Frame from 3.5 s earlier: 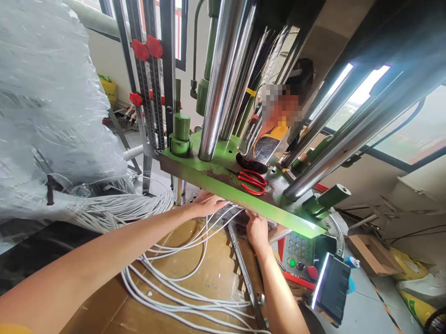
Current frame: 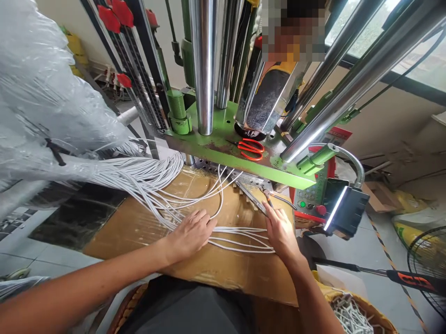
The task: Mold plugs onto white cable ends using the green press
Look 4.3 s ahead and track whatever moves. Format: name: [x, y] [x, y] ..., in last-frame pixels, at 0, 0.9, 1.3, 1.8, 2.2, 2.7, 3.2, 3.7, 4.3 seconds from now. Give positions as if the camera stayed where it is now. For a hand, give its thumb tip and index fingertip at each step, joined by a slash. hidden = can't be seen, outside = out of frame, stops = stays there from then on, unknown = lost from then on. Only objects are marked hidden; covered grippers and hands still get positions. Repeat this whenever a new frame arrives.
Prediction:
metal plug fixture bar: [253, 199] [253, 199] [253, 199] [253, 199] [244, 196] [237, 223] [245, 224] stops
bunch of white cables: [216, 232] [227, 218] [212, 264] [201, 255] [201, 250] [210, 262] [211, 261] [210, 260] [200, 250]
left hand: [205, 230]/[212, 228] [222, 222]/[224, 221] [221, 272]/[226, 269] [221, 251]/[214, 260] [219, 241]/[219, 250] [224, 256]/[237, 258] [223, 261]/[238, 260] [223, 261]/[238, 259] [227, 238]/[225, 242]
right hand: [268, 219]/[262, 204] [248, 220]/[245, 218] [241, 248]/[235, 245] [243, 222]/[237, 209] [261, 208]/[258, 202] [239, 249]/[238, 230] [240, 249]/[241, 227] [240, 250]/[241, 228] [232, 254]/[238, 230]

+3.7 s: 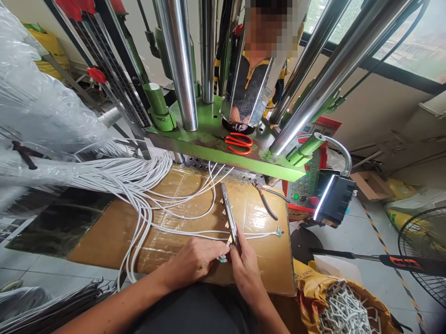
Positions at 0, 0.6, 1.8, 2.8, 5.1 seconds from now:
metal plug fixture bar: [230, 216] [230, 220] [232, 218] [232, 218] [240, 222]
bunch of white cables: [200, 191] [200, 191] [200, 191] [200, 191] [216, 177]
bunch of white cables: [204, 257] [193, 247] [190, 244] [194, 244] [208, 236]
left hand: [216, 256]/[231, 254] [219, 233]/[218, 238] [210, 219]/[208, 213] [219, 214]/[225, 213] [218, 173]/[218, 163]
right hand: [233, 244]/[234, 223] [225, 249]/[231, 225] [226, 244]/[232, 223] [227, 245]/[234, 222] unknown

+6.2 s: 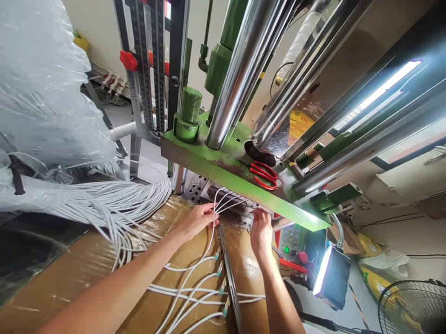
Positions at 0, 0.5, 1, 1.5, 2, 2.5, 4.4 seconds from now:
metal plug fixture bar: hidden hidden [255, 247] [255, 260] [246, 246] [246, 253] [246, 253]
bunch of white cables: [212, 215] [201, 210] [220, 235] [224, 264] [133, 227] [135, 173] hidden
bunch of white cables: [192, 297] [192, 297] [192, 297] [192, 297] [192, 297] [192, 297] [209, 232]
left hand: [221, 215]/[220, 204] [214, 201]/[217, 204] [230, 231]/[224, 240] [234, 265]/[226, 276] [140, 211]/[147, 214] [143, 134]/[146, 137] [223, 189]/[219, 185]

